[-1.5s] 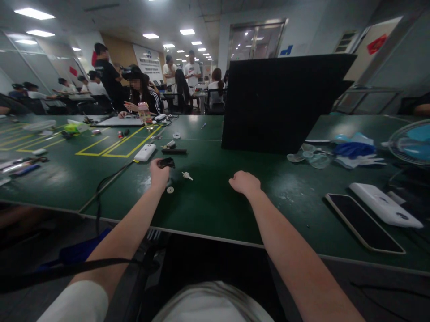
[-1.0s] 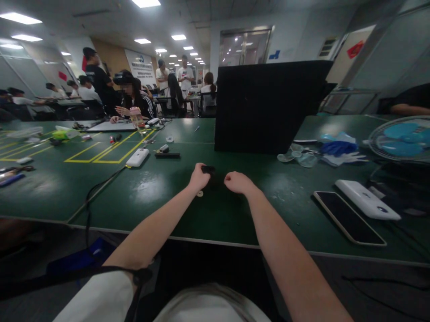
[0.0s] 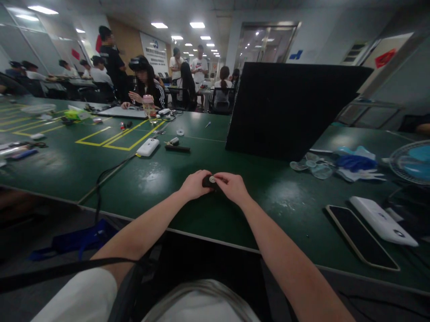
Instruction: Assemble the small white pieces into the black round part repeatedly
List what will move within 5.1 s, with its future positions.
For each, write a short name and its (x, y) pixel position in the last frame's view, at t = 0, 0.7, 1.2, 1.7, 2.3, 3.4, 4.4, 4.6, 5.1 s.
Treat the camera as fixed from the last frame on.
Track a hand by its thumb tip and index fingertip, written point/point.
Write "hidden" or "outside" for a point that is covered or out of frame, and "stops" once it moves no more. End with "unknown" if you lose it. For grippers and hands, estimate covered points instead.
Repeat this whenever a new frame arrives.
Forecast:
black rounded plastic housing: (208, 182) (203, 178) (207, 181) (208, 181) (204, 177) (209, 167) (212, 175) stops
small white gear disc: (212, 179) (205, 177) (211, 182) (211, 182) (204, 177) (207, 188) (218, 175) (215, 174) (211, 174)
white pointed plastic piece: hidden (218, 177) (221, 175) (218, 181) (211, 179) (221, 182) (221, 182) (221, 182) (225, 184)
left hand: (211, 189)/(211, 177) (202, 181)/(205, 172) (210, 187)/(211, 177) (211, 187)/(212, 178) (202, 182)/(206, 171) (209, 164)/(206, 162) (217, 181)/(218, 170) (216, 181)/(217, 170) (210, 180)/(211, 169)
right hand: (216, 180)/(212, 178) (225, 181)/(216, 172) (225, 172)/(221, 172) (216, 183)/(216, 179) (235, 165)/(229, 175) (209, 192)/(210, 182) (220, 177)/(214, 175) (221, 174)/(214, 171) (226, 187)/(224, 186)

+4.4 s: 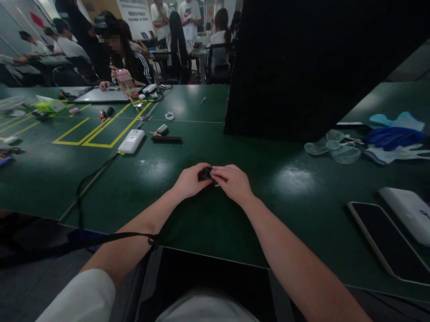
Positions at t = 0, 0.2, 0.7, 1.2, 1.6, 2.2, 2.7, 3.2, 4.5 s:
black rounded plastic housing: (206, 174) (205, 173) (204, 174) (205, 175) (206, 176) (205, 176) (193, 171) (191, 156) (211, 180)
white pointed plastic piece: (217, 185) (217, 185) (220, 188) (214, 181) (212, 186) (216, 185) (193, 181) (222, 200) (222, 200)
left hand: (211, 181)/(212, 168) (211, 181)/(211, 167) (204, 179)/(204, 166) (209, 181)/(209, 170) (209, 183)/(211, 171) (210, 184)/(211, 171) (190, 174)/(197, 164) (195, 157)/(189, 149) (214, 187)/(215, 172)
right hand: (214, 176)/(208, 174) (215, 173)/(207, 170) (223, 186)/(221, 184) (221, 172)/(219, 171) (220, 177)/(218, 178) (238, 157)/(239, 179) (234, 160)/(236, 179) (220, 173)/(223, 171) (219, 176)/(219, 165)

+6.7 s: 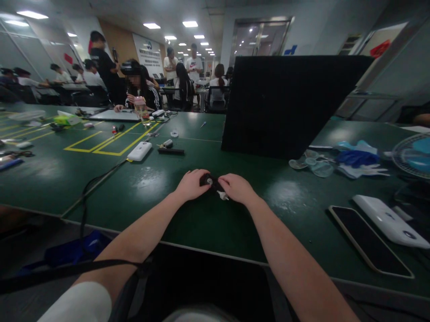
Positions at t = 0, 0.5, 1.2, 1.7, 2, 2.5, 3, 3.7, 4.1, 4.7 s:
black rounded plastic housing: (209, 181) (207, 181) (207, 183) (201, 179) (173, 174) (170, 167) (216, 172) (195, 163) (203, 174) (209, 183)
small white gear disc: (209, 181) (207, 181) (209, 183) (202, 181) hidden hidden hidden (210, 188) (216, 188) (214, 185)
white pointed plastic piece: (222, 195) (222, 195) (215, 184) (209, 180) (179, 177) (220, 185) stops
left hand: (209, 184)/(209, 174) (208, 184)/(207, 175) (209, 188)/(208, 178) (203, 185)/(201, 175) (174, 183)/(181, 173) (172, 166)/(166, 161) (219, 177)/(215, 168) (195, 163)/(195, 161) (204, 174)/(201, 166) (212, 190)/(213, 179)
right hand: (220, 182)/(218, 184) (221, 182)/(220, 181) (227, 167)/(226, 175) (228, 179)/(230, 181) (227, 180)/(230, 181) (226, 180)/(230, 181) (232, 174)/(231, 182) (211, 187)/(213, 176) (214, 191)/(212, 184) (215, 183)/(212, 182)

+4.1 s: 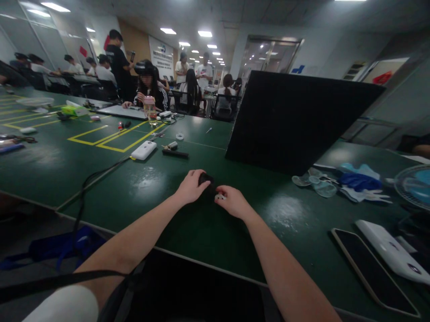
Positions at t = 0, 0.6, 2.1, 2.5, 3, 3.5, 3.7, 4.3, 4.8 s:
black rounded plastic housing: (206, 181) (211, 191) (210, 191) (209, 190) (211, 190) (212, 190) (213, 190) (213, 189) (210, 188)
small white gear disc: (218, 197) (217, 193) (216, 192) (214, 192) (213, 192) (215, 193) (215, 191) stops
white pointed plastic piece: (222, 197) (222, 197) hidden hidden hidden hidden hidden (233, 191) (223, 181)
left hand: (208, 181)/(205, 172) (214, 199)/(216, 187) (213, 198)/(216, 186) (214, 198)/(216, 187) (215, 199)/(217, 187) (215, 199)/(218, 187) (214, 195)/(215, 184) stops
right hand: (216, 199)/(214, 192) (218, 192)/(215, 190) (217, 190)/(215, 191) (215, 190)/(213, 191) (215, 190)/(213, 192) (216, 191)/(220, 189) (224, 186)/(229, 186) (232, 193)/(232, 190) (221, 185)/(219, 180)

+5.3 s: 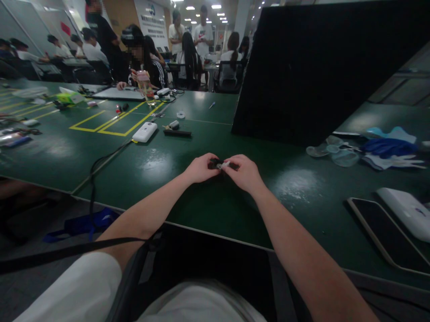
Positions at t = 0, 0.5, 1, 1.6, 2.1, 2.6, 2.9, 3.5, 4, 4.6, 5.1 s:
black rounded plastic housing: (216, 165) (216, 165) (207, 162) (155, 152) (191, 153) (239, 166) (209, 146) (213, 161) (217, 162) stops
small white gear disc: (219, 165) (219, 167) (209, 162) (152, 172) (152, 172) (152, 172) (152, 172) (223, 183) (225, 164) (220, 164) (219, 166)
white pointed plastic piece: (226, 165) (225, 167) (216, 163) (202, 147) stops
left hand: (219, 171)/(219, 161) (219, 172)/(219, 160) (209, 167)/(208, 156) (156, 157)/(158, 146) (193, 154)/(188, 147) (243, 169)/(237, 159) (210, 148)/(205, 143) (215, 159)/(212, 153) (220, 168)/(219, 155) (223, 173)/(221, 161) (223, 173)/(222, 160)
right hand: (224, 166)/(223, 164) (225, 166)/(226, 166) (245, 147)/(237, 162) (231, 155)/(230, 171) (230, 154)/(229, 170) (264, 141)/(250, 155) (220, 172)/(226, 169) (220, 187)/(220, 181) (225, 163)/(224, 158) (223, 166)/(221, 166) (224, 168)/(221, 168)

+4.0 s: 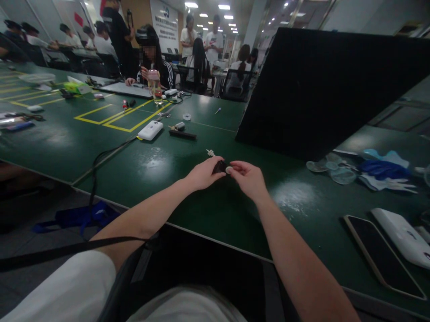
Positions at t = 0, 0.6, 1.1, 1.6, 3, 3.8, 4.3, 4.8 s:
black rounded plastic housing: (221, 167) (220, 171) (220, 171) (221, 166) (200, 142) (221, 170) stops
white pointed plastic piece: (210, 153) (210, 153) (210, 153) (210, 153) hidden (244, 163) (233, 171) (234, 169)
left hand: (224, 174)/(224, 161) (226, 179)/(225, 167) (226, 179)/(226, 166) (224, 170)/(221, 159) (200, 141)/(195, 138) (224, 176)/(223, 165) stops
right hand: (230, 169)/(228, 165) (228, 173)/(225, 172) (228, 174)/(224, 174) (231, 166)/(229, 162) (204, 161)/(206, 155) (239, 164)/(238, 161) (229, 171)/(227, 167) (232, 169)/(229, 166)

